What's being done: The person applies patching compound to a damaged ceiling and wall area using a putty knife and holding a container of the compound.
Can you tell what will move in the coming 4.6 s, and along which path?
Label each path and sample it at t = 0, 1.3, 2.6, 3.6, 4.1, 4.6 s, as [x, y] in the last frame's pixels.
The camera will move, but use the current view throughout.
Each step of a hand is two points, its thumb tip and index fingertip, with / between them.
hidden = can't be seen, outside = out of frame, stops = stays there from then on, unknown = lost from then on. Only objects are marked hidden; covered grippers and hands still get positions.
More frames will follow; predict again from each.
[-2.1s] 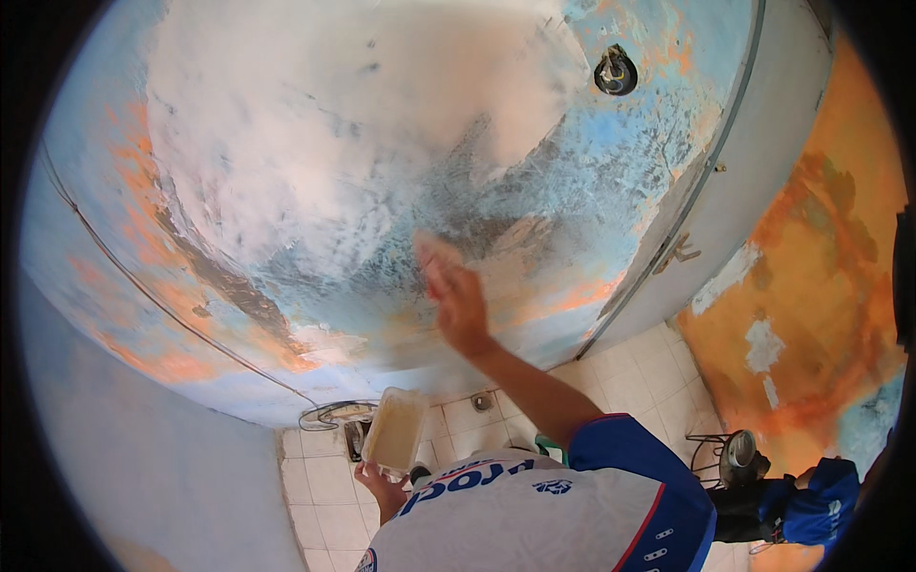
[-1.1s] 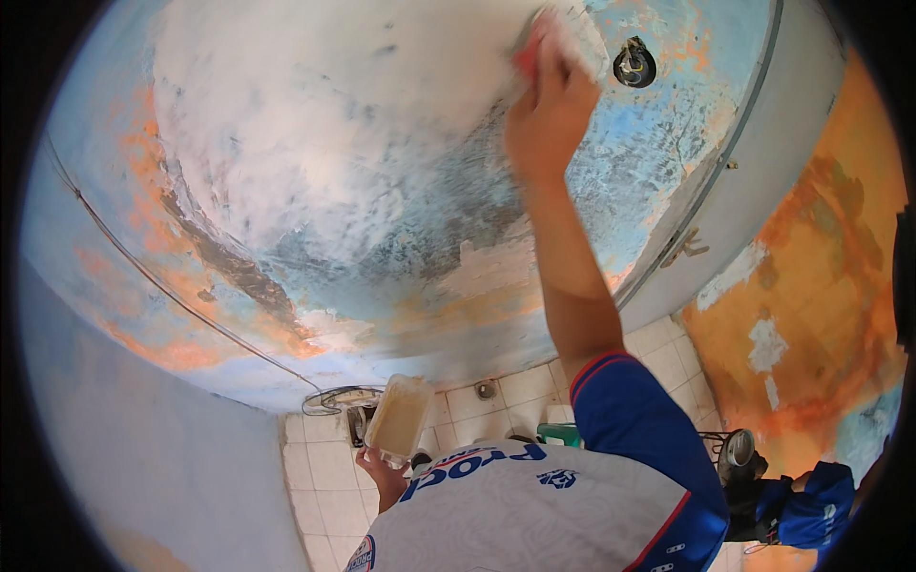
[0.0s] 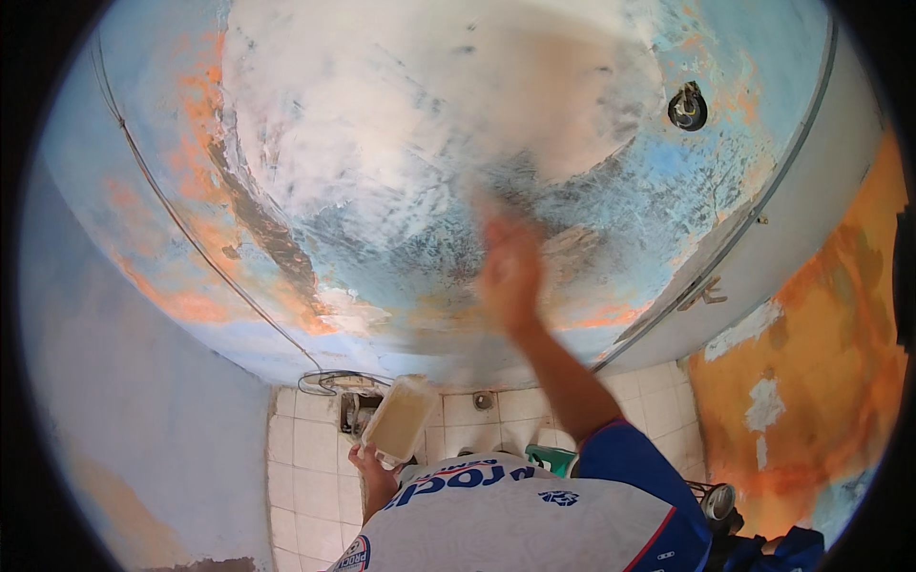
red putty scraper: [491, 212] [463, 281] [454, 290] [582, 174] [609, 217] [447, 302]
translucent plastic container of compound: [399, 420] [372, 414] [348, 417] stops
left hand: [368, 444]/[360, 443] [339, 436]/[333, 430] [313, 431]/[307, 427] [320, 441]/[310, 431] [316, 442]/[310, 437] [310, 436]/[306, 433]
right hand: [504, 243]/[495, 216] [478, 304]/[474, 294] [472, 311]/[469, 293] [562, 217]/[571, 191] [589, 236]/[600, 215] [462, 313]/[458, 294]

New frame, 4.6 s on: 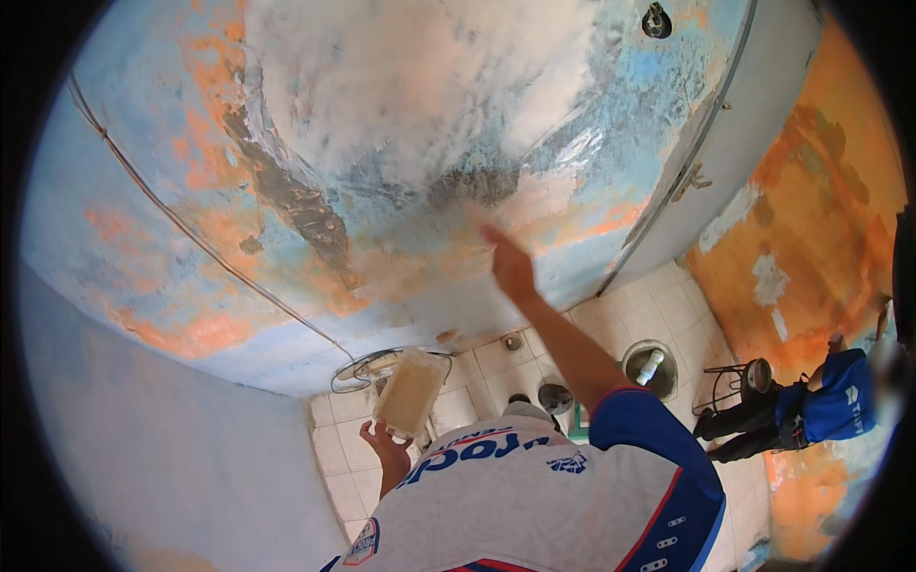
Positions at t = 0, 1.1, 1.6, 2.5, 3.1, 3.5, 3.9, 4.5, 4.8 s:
red putty scraper: [487, 230] [490, 178] [591, 76] [460, 198] [506, 133] [577, 136] [451, 229] [481, 171] [505, 226]
translucent plastic container of compound: [411, 393] [414, 391] [420, 395] [424, 398] [415, 405] stops
left hand: [380, 420]/[372, 421] [388, 419]/[379, 421] [391, 422]/[381, 423] [397, 427]/[386, 429] [391, 436]/[382, 437] stops
right hand: [503, 237]/[496, 219] [500, 206]/[497, 183] [584, 117]/[587, 95] [465, 229]/[463, 210] [514, 167]/[515, 150] [570, 150]/[568, 140] [464, 234]/[459, 227] [493, 198]/[484, 176] [508, 226]/[501, 216]

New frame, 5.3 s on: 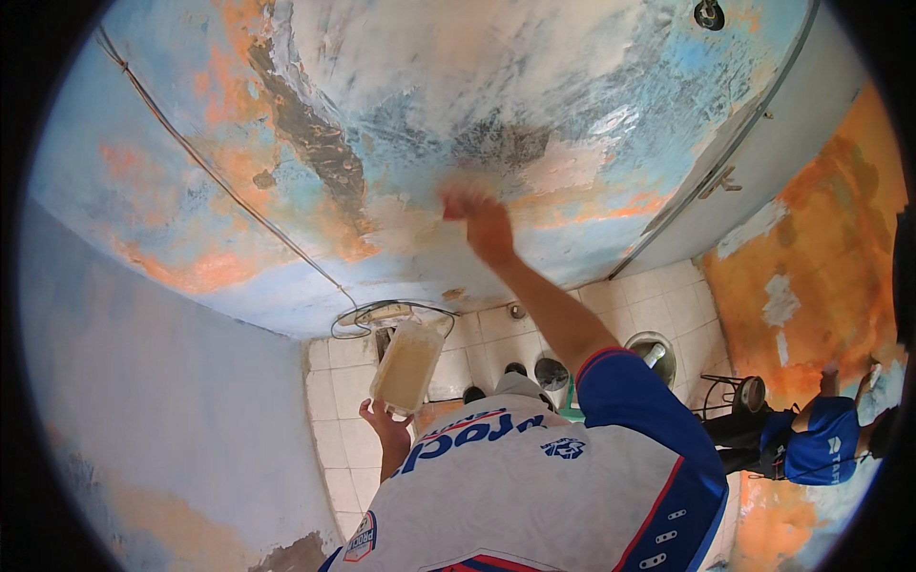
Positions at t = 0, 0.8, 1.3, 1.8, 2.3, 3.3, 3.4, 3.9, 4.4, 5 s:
red putty scraper: [459, 197] [572, 280] [610, 367] [570, 384] [537, 407] [598, 329] [597, 318] [537, 353] [515, 252] [598, 143]
translucent plastic container of compound: [406, 368] [453, 358] [545, 377] [567, 390] [557, 405] [526, 388] [520, 386] [499, 345] [451, 302] [465, 312]
left hand: [378, 398]/[369, 401] [418, 386]/[405, 381] [504, 407]/[478, 398] [537, 419]/[490, 403] [533, 429]/[478, 418] [480, 420]/[463, 413] [475, 423]/[468, 413] [455, 374]/[443, 376] [399, 322]/[398, 322] [421, 341]/[441, 333]
right hand: [478, 220]/[461, 203] [584, 293]/[583, 279] [638, 364]/[631, 359] [596, 378]/[580, 377] [560, 397]/[540, 397] [624, 324]/[604, 306] [623, 318]/[603, 298] [569, 331]/[558, 331] [534, 263]/[526, 241] [616, 158]/[605, 124]

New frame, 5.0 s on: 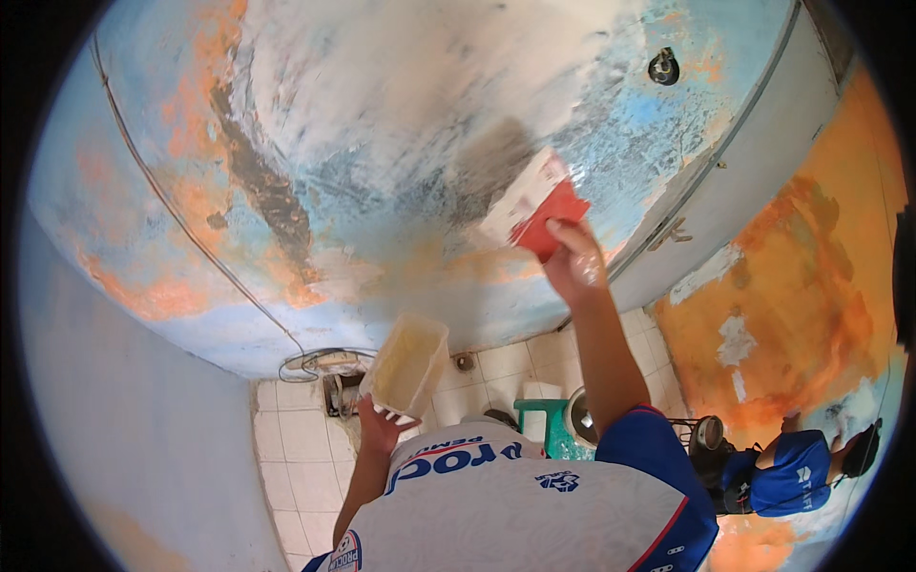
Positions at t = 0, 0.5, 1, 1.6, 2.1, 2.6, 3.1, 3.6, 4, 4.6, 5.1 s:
red putty scraper: [537, 207] [647, 97] [618, 82] [629, 90] [634, 115] [512, 146] [377, 118] outside [467, 186] [658, 65] outside
translucent plastic container of compound: [406, 366] [389, 369] [376, 404] [375, 424] [347, 424] [366, 402] [341, 401] [316, 379] [334, 392] [388, 390] [420, 398]
left hand: [362, 393]/[383, 386] [363, 403]/[375, 396] [362, 436]/[374, 429] [365, 457]/[359, 460] [339, 457]/[332, 460] [356, 432]/[347, 434] [336, 434]/[327, 436] [301, 406]/[295, 407] [310, 415]/[306, 414] [369, 423]/[360, 417] [401, 430]/[393, 430]
right hand: [554, 223]/[546, 187] [646, 125]/[654, 102] [619, 114]/[622, 84] [622, 120]/[631, 91] [632, 141]/[639, 118] [535, 174]/[526, 151] [414, 142]/[393, 118] outside [487, 195]/[492, 170] [664, 83]/[663, 61] outside

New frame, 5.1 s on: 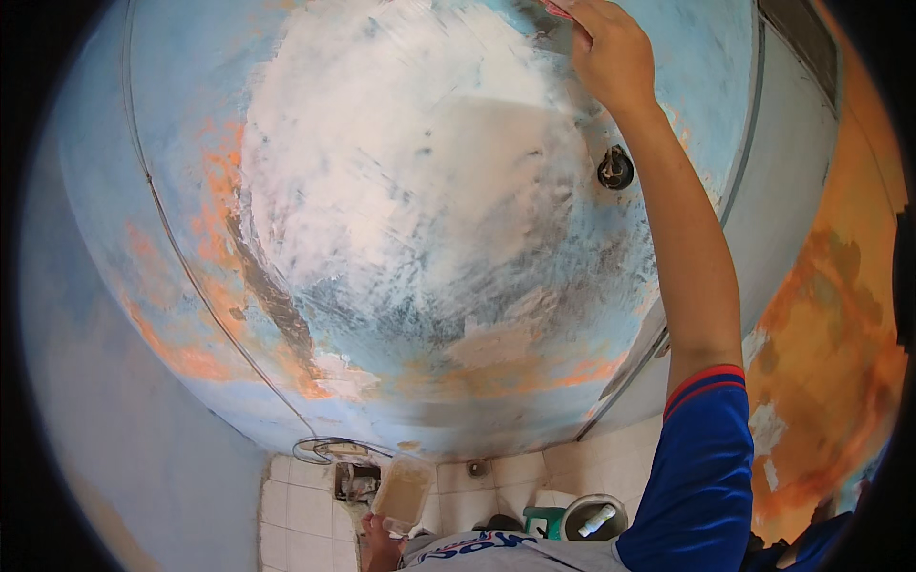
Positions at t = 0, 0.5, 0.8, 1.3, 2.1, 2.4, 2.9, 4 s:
red putty scraper: [555, 7] [585, 23] [565, 75] [563, 158] [605, 87] [522, 288] [582, 65] [500, 361]
translucent plastic container of compound: [404, 492] [399, 485] [410, 479] [416, 490] [416, 492] [433, 487] [419, 485] [422, 486]
left hand: [379, 515]/[375, 515] [377, 509]/[374, 507] [382, 504]/[381, 503] [400, 516]/[391, 509] [398, 513]/[391, 509] [410, 504]/[403, 500] [399, 509]/[391, 507] [400, 510]/[392, 508]
right hand: [573, 19]/[555, 7] [583, 29]/[578, 9] [578, 98]/[551, 76] [580, 193]/[566, 162] [602, 105]/[594, 75] [523, 309]/[515, 288] [581, 109]/[564, 84] [515, 360]/[502, 344]

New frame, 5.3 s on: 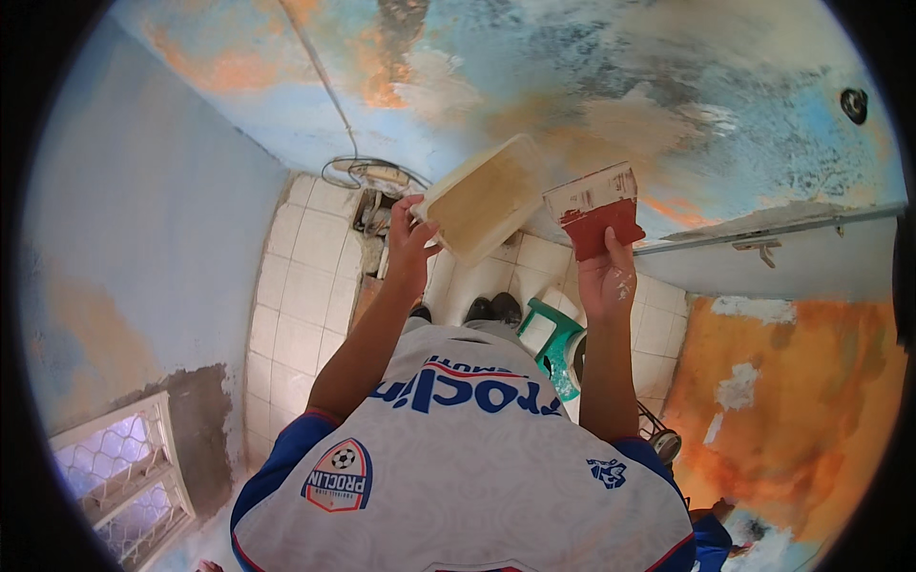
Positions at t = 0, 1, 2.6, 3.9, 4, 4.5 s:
red putty scraper: [595, 212] [406, 215] [402, 194] [765, 148] [859, 139] [812, 75]
translucent plastic container of compound: [482, 199] [387, 207] [405, 192] [430, 253] [435, 248] [455, 219]
left hand: [433, 224]/[422, 201] [357, 189]/[340, 156] [359, 192]/[341, 137] [377, 253]/[399, 256] [385, 252]/[397, 253] [409, 236]/[417, 234]
right hand: [612, 232]/[617, 206] [422, 217]/[404, 211] [420, 208]/[399, 189] [771, 176]/[781, 159] [855, 160]/[864, 147] [803, 107]/[821, 87]

